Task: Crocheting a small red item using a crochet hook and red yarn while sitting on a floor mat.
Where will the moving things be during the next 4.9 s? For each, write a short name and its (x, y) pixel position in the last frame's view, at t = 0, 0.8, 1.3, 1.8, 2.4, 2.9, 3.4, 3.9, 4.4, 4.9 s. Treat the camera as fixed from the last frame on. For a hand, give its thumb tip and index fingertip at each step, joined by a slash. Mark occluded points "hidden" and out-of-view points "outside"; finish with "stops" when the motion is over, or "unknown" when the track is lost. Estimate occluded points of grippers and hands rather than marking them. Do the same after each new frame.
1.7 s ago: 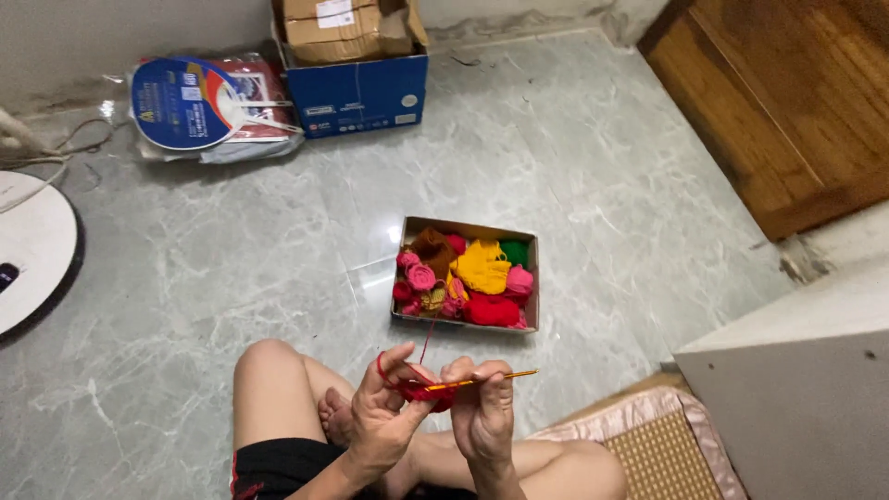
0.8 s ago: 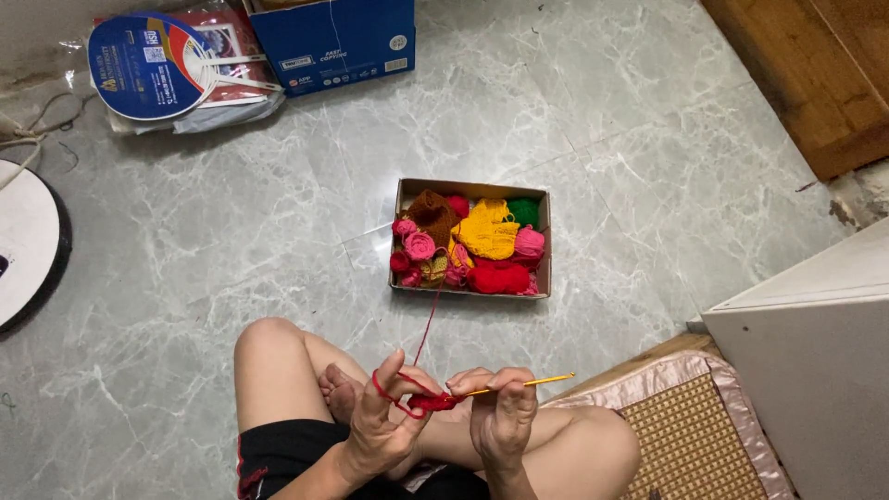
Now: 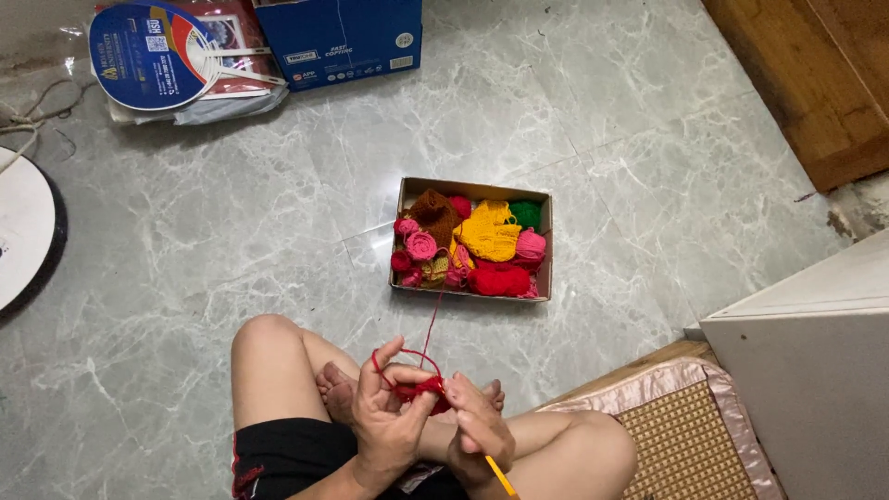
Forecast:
gold crochet hook: (486, 457) (480, 427) (486, 421) (507, 427) (500, 430) (502, 424) outside outside (503, 431) (477, 424)
small red crochet piece with yarn: (422, 394) (408, 407) (402, 407) (426, 408) (436, 434) (472, 447) (500, 478) outside (492, 465) (453, 452)
left hand: (431, 398)/(398, 341) (407, 406)/(379, 305) (401, 406)/(405, 321) (424, 408)/(432, 345) (435, 434)/(446, 383) (407, 401)/(417, 397) unknown
right hand: (466, 450)/(464, 420) (456, 428)/(452, 413) (480, 423)/(471, 412) (503, 429)/(495, 414) (510, 438)/(495, 426) (504, 431)/(490, 419) outside (557, 483)/(538, 472) (518, 432)/(501, 428) (481, 427)/(465, 420)

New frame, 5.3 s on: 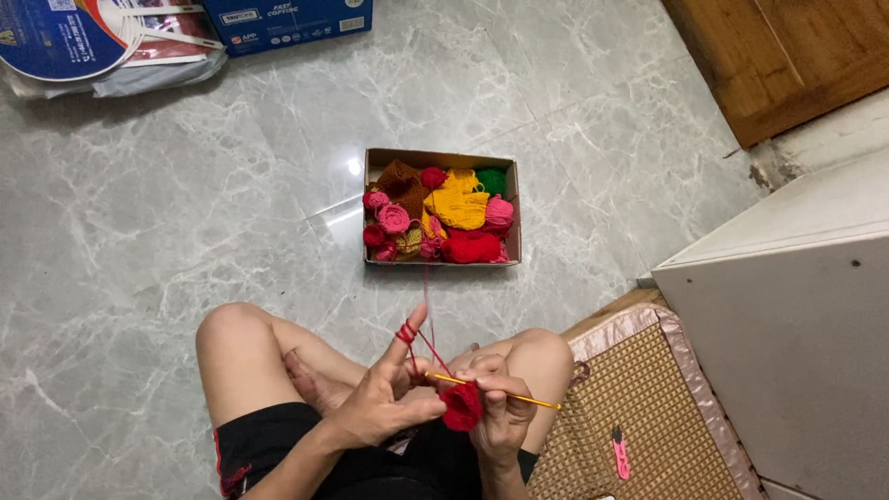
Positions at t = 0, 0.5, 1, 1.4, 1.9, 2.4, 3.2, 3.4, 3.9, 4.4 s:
gold crochet hook: (495, 390) (518, 390) (511, 384) (496, 382) (463, 408) (487, 406) (509, 419) (502, 423) (473, 402) (504, 426)
small red crochet piece with yarn: (460, 406) (474, 384) (474, 379) (465, 392) (434, 400) (434, 413) (421, 411) (432, 411) (434, 405) (413, 402)
left hand: (437, 407)/(422, 309) (410, 385)/(432, 335) (431, 460)/(462, 380) (451, 391)/(418, 316) (443, 407)/(400, 324) (437, 420)/(405, 323) (423, 414)/(416, 337) (437, 415)/(423, 351) (435, 404)/(424, 331) (415, 402)/(431, 341)
right hand: (492, 396)/(479, 384) (502, 390)/(497, 376) (502, 389)/(499, 374) (498, 389)/(486, 374) (447, 410)/(453, 404) (496, 413)/(478, 399) (519, 425)/(504, 411) (512, 434)/(499, 414) (466, 411)/(467, 403) (505, 435)/(499, 421)

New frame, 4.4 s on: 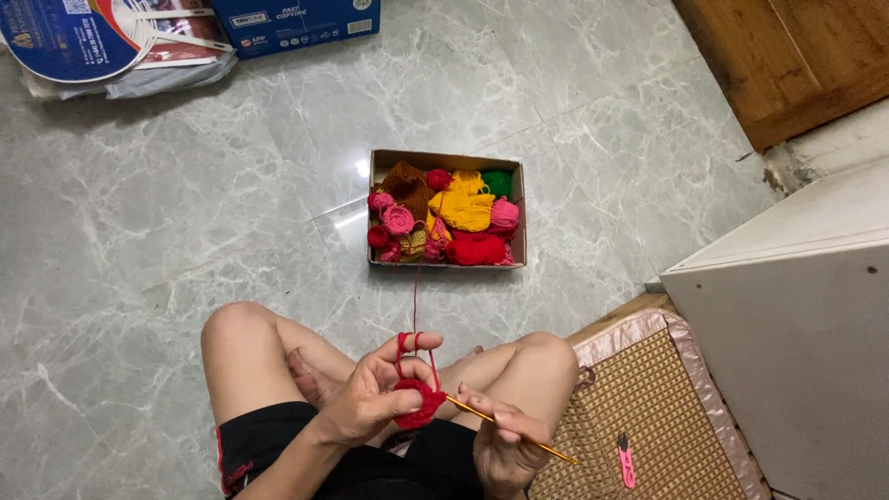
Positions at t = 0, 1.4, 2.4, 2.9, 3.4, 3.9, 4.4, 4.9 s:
gold crochet hook: (508, 429) (497, 393) (514, 420) (491, 415) (519, 406) (517, 418) (481, 391) (496, 371)
small red crochet piece with yarn: (417, 403) (476, 416) (458, 413) (455, 404) (448, 407) (448, 410) (460, 418) (476, 394)
left hand: (418, 403)/(436, 341) (414, 372)/(423, 334) (461, 410)/(436, 315) (457, 411)/(441, 338) (447, 415)/(444, 360) (446, 416)/(395, 325) (459, 418)/(417, 318) (438, 364)/(430, 342)
right hand: (509, 438)/(503, 423) (512, 395)/(499, 390) (513, 429)/(508, 414) (479, 428)/(480, 413) (536, 407)/(520, 395) (524, 423)/(507, 410) (487, 418)/(483, 407) (510, 378)/(500, 364)

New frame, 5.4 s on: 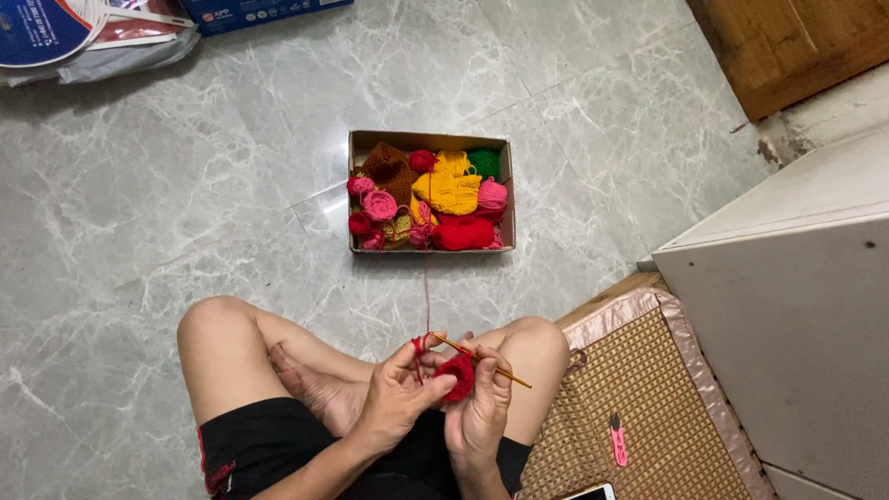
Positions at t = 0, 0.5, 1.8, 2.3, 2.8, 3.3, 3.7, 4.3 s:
gold crochet hook: (481, 360) (486, 365) (485, 365) (479, 365) (476, 392) (484, 393) (496, 396) (512, 411)
small red crochet piece with yarn: (454, 378) (464, 378) (453, 382) (434, 367) (440, 376) (446, 405) (441, 396) (439, 402)
left hand: (450, 389)/(443, 334) (453, 388)/(448, 347) (439, 397)/(443, 350) (444, 396)/(435, 344) (430, 374)/(421, 323) (440, 404)/(408, 307) (434, 402)/(422, 333) (434, 406)/(429, 344)
right hand: (489, 368)/(481, 354) (483, 371)/(479, 355) (480, 367)/(478, 354) (476, 371)/(475, 356) (466, 396)/(466, 379) (490, 402)/(480, 387) (510, 403)/(494, 392) (519, 417)/(506, 404)

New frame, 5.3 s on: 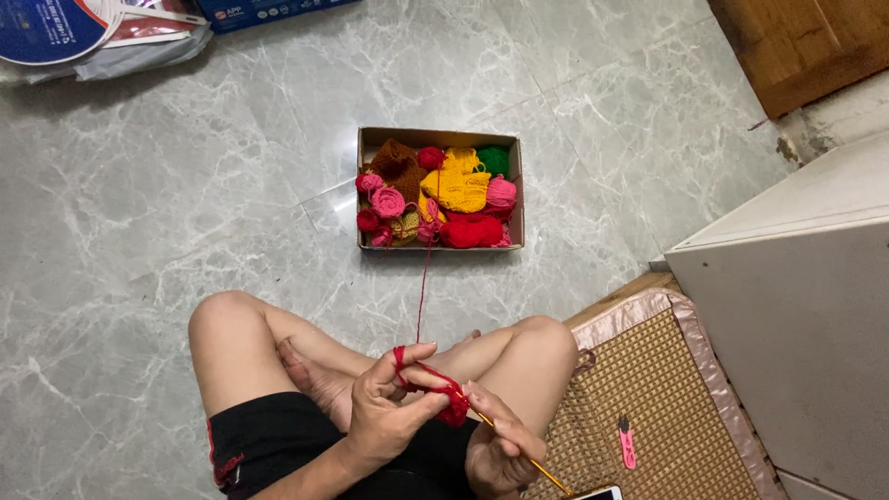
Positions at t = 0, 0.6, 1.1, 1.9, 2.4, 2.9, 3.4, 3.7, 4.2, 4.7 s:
gold crochet hook: (514, 443) (480, 426) (492, 430) (480, 399) (479, 402) (486, 415) (502, 413) (476, 401) (498, 421) (493, 406)
small red crochet piece with yarn: (450, 406) (453, 412) (431, 416) (444, 405) (438, 396) (423, 396) (423, 394) (440, 406) (413, 391) (432, 400)
left hand: (444, 401)/(432, 350) (450, 408)/(420, 330) (431, 410)/(414, 305) (443, 406)/(440, 332) (454, 406)/(432, 324) (431, 396)/(433, 323) (434, 396)/(440, 341) (451, 410)/(439, 336) (420, 389)/(435, 334) (440, 398)/(434, 331)
right hand: (514, 455)/(504, 429) (477, 439)/(470, 418) (496, 445)/(483, 425) (486, 415)/(476, 398) (470, 406)/(464, 392) (491, 429)/(480, 410) (511, 426)/(499, 407) (463, 406)/(461, 392) (501, 434)/(492, 414) (501, 418)/(488, 401)

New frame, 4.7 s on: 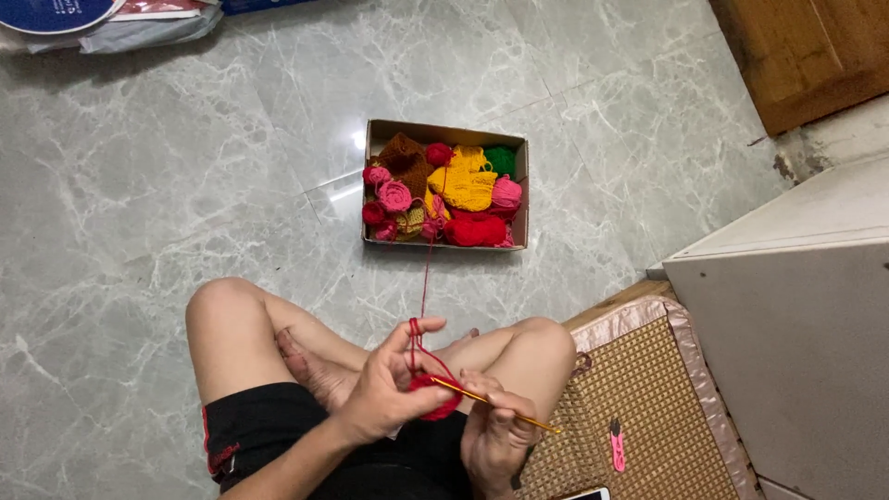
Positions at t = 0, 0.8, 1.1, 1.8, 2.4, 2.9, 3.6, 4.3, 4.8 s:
gold crochet hook: (496, 406) (490, 411) (476, 401) (521, 408) (522, 421) (528, 421) (522, 433) (530, 442) (489, 453)
small red crochet piece with yarn: (435, 397) (443, 396) (451, 405) (445, 402) (449, 415) (445, 419) (450, 416) (455, 421) (450, 406)
left hand: (444, 396)/(439, 328) (443, 395)/(417, 318) (446, 407)/(411, 315) (442, 406)/(426, 345) (448, 416)/(396, 329) (403, 381)/(389, 391) (440, 422)/(441, 357) (443, 424)/(443, 381) (453, 416)/(439, 352)
right hand: (503, 418)/(491, 400) (474, 412)/(471, 396) (492, 435)/(484, 419) (535, 413)/(517, 401) (535, 428)/(519, 413) (531, 427)/(516, 412) (532, 445)/(519, 425) (534, 452)/(518, 432) (491, 476)/(483, 451)

